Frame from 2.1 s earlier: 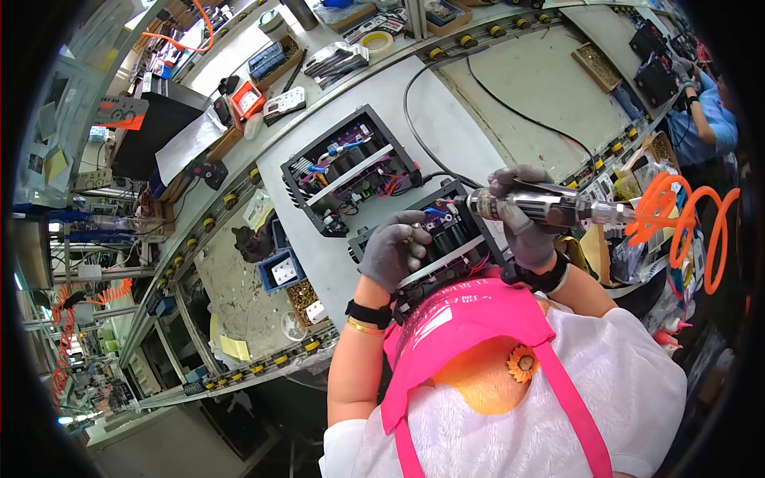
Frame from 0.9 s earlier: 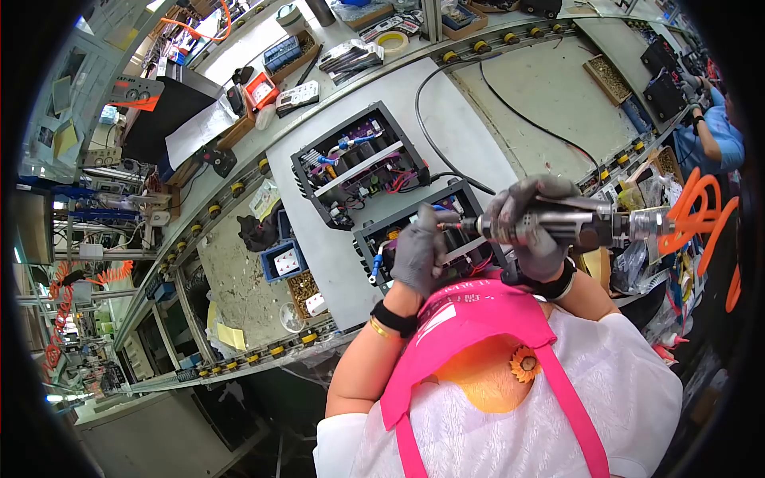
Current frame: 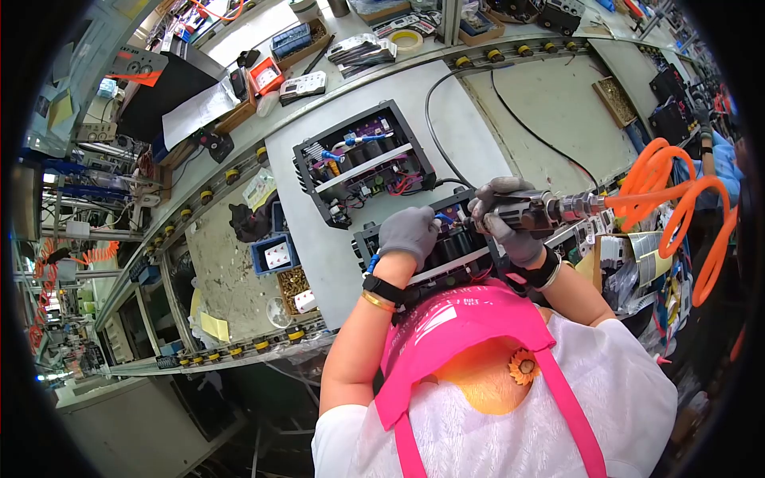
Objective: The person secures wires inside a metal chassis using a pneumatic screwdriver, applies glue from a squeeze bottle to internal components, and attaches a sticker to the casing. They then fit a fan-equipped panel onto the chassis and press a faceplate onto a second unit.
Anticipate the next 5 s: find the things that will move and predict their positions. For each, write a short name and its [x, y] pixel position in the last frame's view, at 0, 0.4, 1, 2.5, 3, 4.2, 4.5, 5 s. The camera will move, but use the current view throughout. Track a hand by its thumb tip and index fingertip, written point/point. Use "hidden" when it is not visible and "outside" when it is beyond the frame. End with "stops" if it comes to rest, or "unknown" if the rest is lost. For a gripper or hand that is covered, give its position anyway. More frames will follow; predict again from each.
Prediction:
pneumatic screwdriver with orange coiled hose: [521, 212] [496, 204] [471, 204] [518, 213] [516, 225] [539, 208] [556, 204] [530, 211]
blue-sleeved wire: [373, 262] [373, 262] [373, 262] [373, 262] [373, 262] [373, 262] [376, 260] [423, 227]
left hand: [436, 222]/[424, 222] [433, 222]/[425, 199] [435, 210]/[430, 212] [400, 241]/[416, 251] [407, 241]/[425, 256] [349, 295]/[367, 303] [372, 269]/[375, 251] [430, 233]/[416, 233]
right hand: [486, 220]/[497, 185] [462, 210]/[467, 177] [441, 215]/[442, 194] [496, 231]/[489, 172] [492, 242]/[491, 179] [528, 210]/[526, 157] [557, 199]/[555, 146] [492, 222]/[503, 184]

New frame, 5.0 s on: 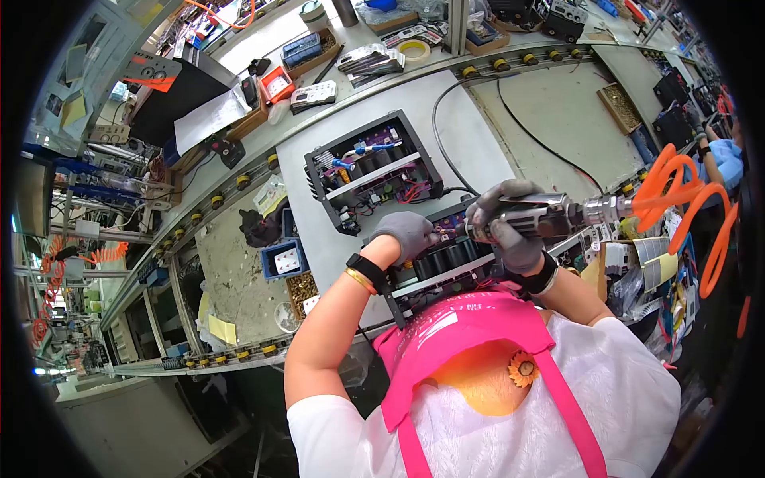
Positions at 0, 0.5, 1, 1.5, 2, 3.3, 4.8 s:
pneumatic screwdriver with orange coiled hose: [532, 216] [487, 264] [490, 213] [469, 215] [466, 195] [443, 129] [436, 77]
left hand: [437, 240]/[423, 239] [432, 247]/[429, 245] [427, 244]/[426, 235] [421, 224]/[415, 227] [394, 216]/[391, 209] [358, 196]/[380, 203] [376, 154]/[375, 158]
right hand: [496, 227]/[506, 190] [455, 255]/[450, 238] [454, 224]/[457, 190] [442, 227]/[437, 207] [433, 219]/[429, 186] [421, 144]/[408, 97] [402, 92]/[403, 67]

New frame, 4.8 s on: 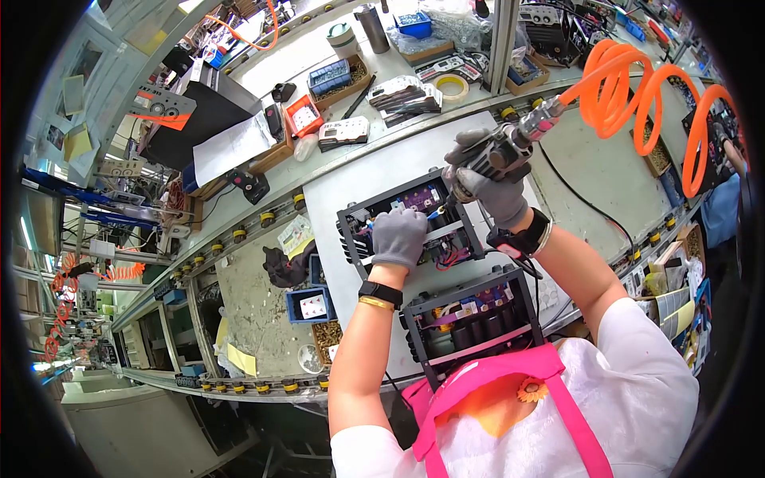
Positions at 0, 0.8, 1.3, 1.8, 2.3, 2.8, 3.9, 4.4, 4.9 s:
pneumatic screwdriver with orange coiled hose: [496, 158] [444, 149] [444, 156] [432, 159] [437, 148] [505, 186] [476, 229] [480, 225] [497, 183]
black metal chassis with circuit board: [410, 229] [410, 229] [410, 229] [410, 229] [417, 231] [422, 256] stops
left hand: [417, 222]/[415, 226] [411, 216]/[406, 213] [400, 190]/[397, 187] [403, 187]/[393, 183] [364, 251]/[347, 255] [364, 295]/[368, 280] [383, 271]/[400, 275] [378, 264]/[399, 273] [394, 260]/[390, 238]
right hand: [457, 172]/[460, 141] [417, 170]/[416, 144] [413, 176]/[412, 154] [406, 179]/[404, 158] [409, 169]/[412, 145] [467, 191]/[453, 173] [456, 238]/[442, 191] [452, 237]/[441, 190] [471, 183]/[471, 146]

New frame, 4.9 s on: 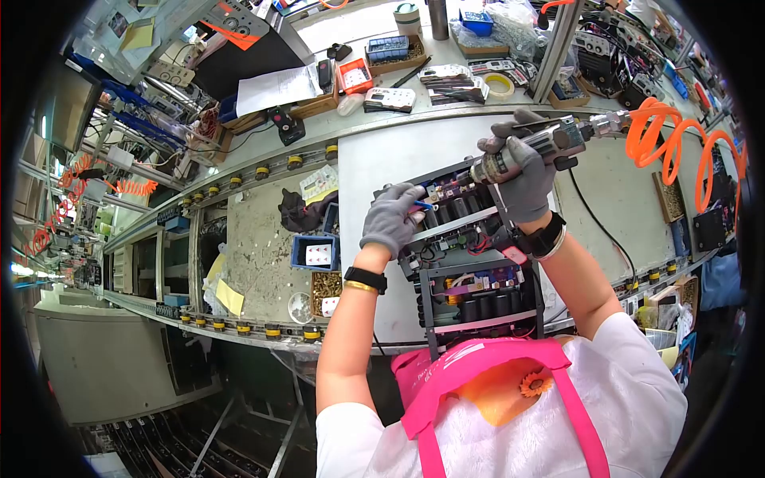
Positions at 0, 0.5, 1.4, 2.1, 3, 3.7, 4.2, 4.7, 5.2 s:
pneumatic screwdriver with orange coiled hose: [535, 148] [512, 153] [476, 146] [461, 152] [583, 204] [583, 348] [567, 330] [564, 325] [623, 332]
left hand: [421, 212]/[423, 189] [434, 198]/[429, 193] [428, 187]/[416, 178] [424, 182]/[420, 177] [356, 303]/[358, 296] [319, 299]/[322, 299] [302, 300]/[311, 299] [336, 288]/[324, 281] [332, 288]/[323, 281]
right hand: [514, 142]/[519, 114] [477, 161]/[481, 132] [445, 159]/[445, 134] [432, 167]/[433, 145] [578, 195]/[580, 180] [596, 333]/[594, 326] [577, 314]/[573, 305] [571, 309]/[567, 302] [631, 316]/[627, 313]

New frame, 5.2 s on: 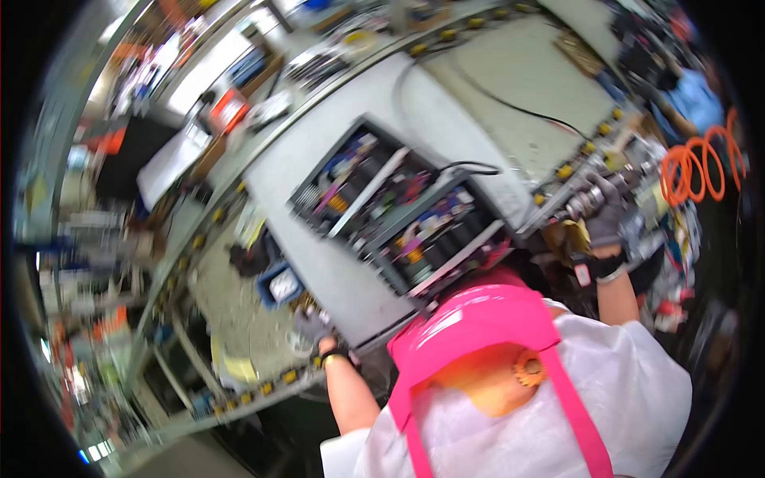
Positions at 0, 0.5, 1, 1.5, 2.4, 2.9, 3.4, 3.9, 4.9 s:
pneumatic screwdriver with orange coiled hose: [600, 194] [615, 203] [609, 208] [601, 192] stops
red glue squeeze bottle: hidden [641, 306] [641, 306] [641, 306] [615, 267] [396, 94] [330, 187] [332, 173] [444, 132]
left hand: [311, 308]/[301, 306] [348, 294]/[341, 290] [359, 296]/[353, 290] [358, 295]/[352, 291] [414, 242]/[394, 225] [405, 238]/[390, 224] [344, 263]/[325, 258] [360, 260]/[343, 248] [356, 241]/[343, 231]
right hand: [599, 175]/[594, 174] [592, 189]/[602, 190] [607, 209]/[611, 200] [664, 282]/[666, 283] [623, 280]/[617, 251] [409, 98]/[412, 81] [337, 195]/[318, 175] [341, 181]/[323, 155] [451, 130]/[450, 109]

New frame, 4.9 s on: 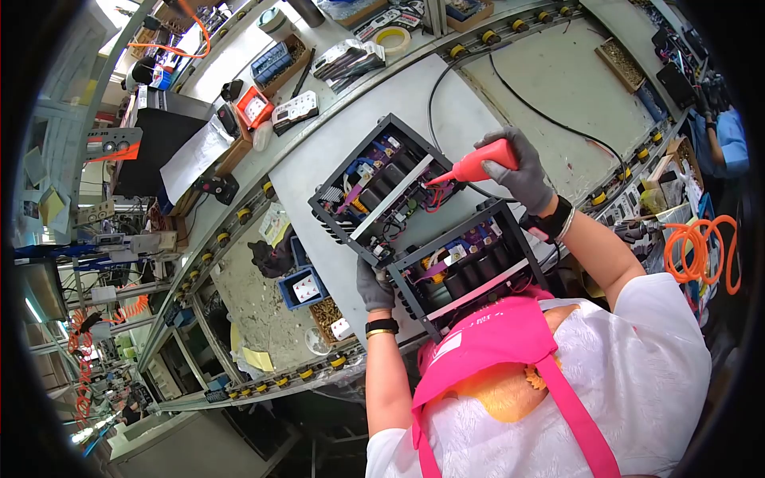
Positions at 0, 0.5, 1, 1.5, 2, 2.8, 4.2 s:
red glue squeeze bottle: [480, 164] [480, 163] [423, 183] [425, 187] [384, 203] [393, 198] [398, 189]
black metal chassis with circuit board: [382, 191] [380, 188] [366, 180] [367, 180] [366, 181] [369, 161] [399, 157]
left hand: [381, 262]/[368, 247] [377, 260]/[368, 248] [353, 250]/[355, 239] [354, 249]/[354, 238] [353, 250]/[356, 240] [322, 222]/[338, 214] [324, 220]/[323, 213]
right hand: [488, 165]/[489, 141] [486, 163]/[487, 140] [420, 191]/[415, 164] [418, 195]/[413, 171] [383, 214]/[372, 185] [407, 210]/[389, 181] [393, 203]/[391, 174]

